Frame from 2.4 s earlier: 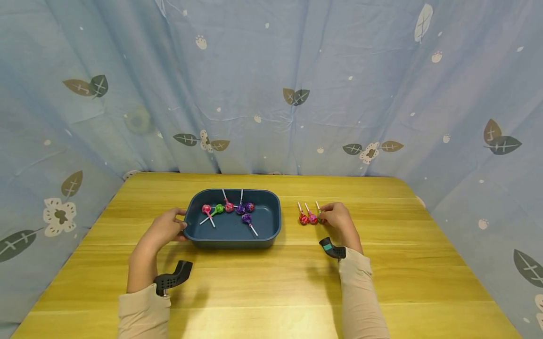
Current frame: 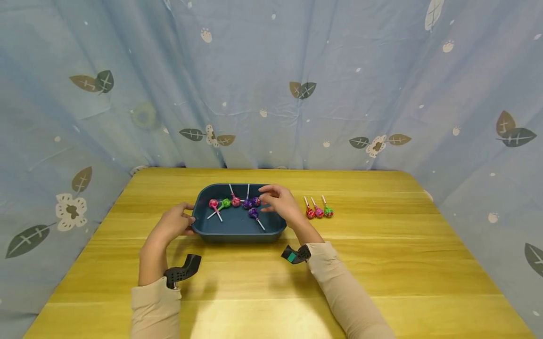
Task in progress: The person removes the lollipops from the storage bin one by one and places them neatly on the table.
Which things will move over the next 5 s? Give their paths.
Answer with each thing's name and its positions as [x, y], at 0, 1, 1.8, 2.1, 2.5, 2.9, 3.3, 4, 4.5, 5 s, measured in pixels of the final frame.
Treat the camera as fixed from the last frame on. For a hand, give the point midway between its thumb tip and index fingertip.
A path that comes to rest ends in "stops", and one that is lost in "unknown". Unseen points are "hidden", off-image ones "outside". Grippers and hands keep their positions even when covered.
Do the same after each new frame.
pink lollipop: [214, 205] [214, 205] [213, 203] [212, 203] [210, 208] [208, 214] [207, 215] [230, 209] [249, 204] [273, 200]
right hand: [257, 193] [215, 195] [209, 199] [207, 201] [206, 208] [204, 211] [202, 211] [225, 205] [246, 199] [270, 195]

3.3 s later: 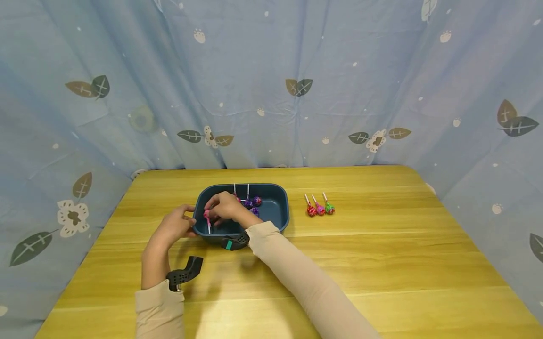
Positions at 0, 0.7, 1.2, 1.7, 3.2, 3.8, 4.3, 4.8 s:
pink lollipop: [207, 216] [230, 209] [249, 204] [272, 199] [302, 205] [321, 201] [335, 198] [337, 202]
right hand: [202, 212] [225, 206] [245, 199] [269, 194] [302, 201] [320, 199] [335, 196] [339, 200]

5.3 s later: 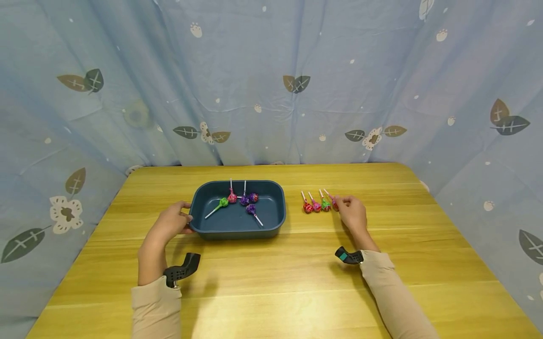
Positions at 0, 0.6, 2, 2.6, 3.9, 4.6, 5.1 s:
right hand: [335, 200] [336, 201] [316, 194] [280, 190] [245, 205] [246, 207] [245, 202]

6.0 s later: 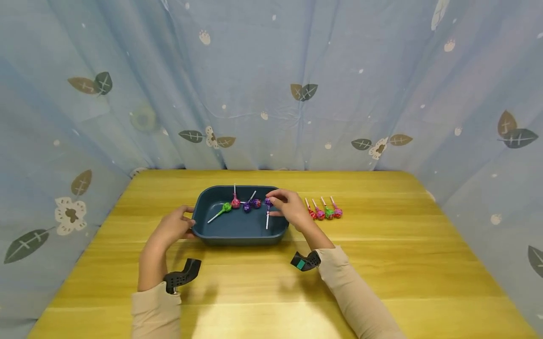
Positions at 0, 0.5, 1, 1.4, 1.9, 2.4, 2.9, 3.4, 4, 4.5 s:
purple lollipop: [269, 203] [280, 203] [289, 203] [293, 200] [309, 194] [327, 192] [338, 192] [347, 194] [348, 202] [347, 206]
right hand: [266, 198] [280, 197] [288, 196] [292, 194] [310, 187] [330, 185] [341, 186] [350, 191] [349, 198] [347, 204]

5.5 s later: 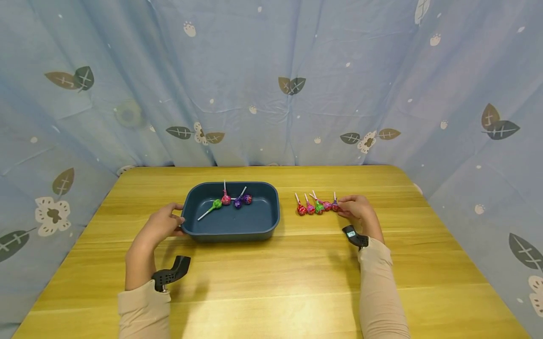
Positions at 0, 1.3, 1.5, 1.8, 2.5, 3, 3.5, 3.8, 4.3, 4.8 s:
right hand: [336, 203] [302, 192] [288, 191] [270, 189] [230, 197] [215, 200] [212, 200] [210, 201] [211, 208] [213, 209]

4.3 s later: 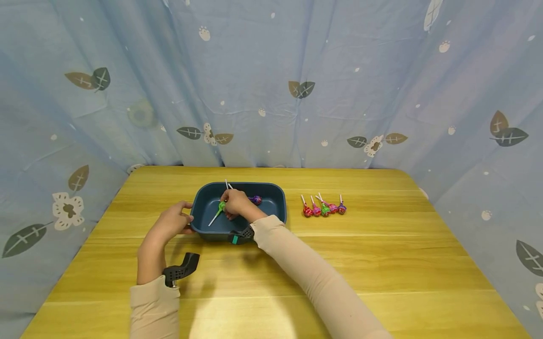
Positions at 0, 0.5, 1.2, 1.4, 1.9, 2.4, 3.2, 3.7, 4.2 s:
green lollipop: [221, 207] [224, 208] [237, 199] [241, 198] [256, 201] [270, 200] [284, 206] [296, 209] [312, 212]
right hand: [219, 207] [221, 209] [235, 199] [240, 199] [255, 199] [269, 199] [284, 206] [296, 208] [312, 211]

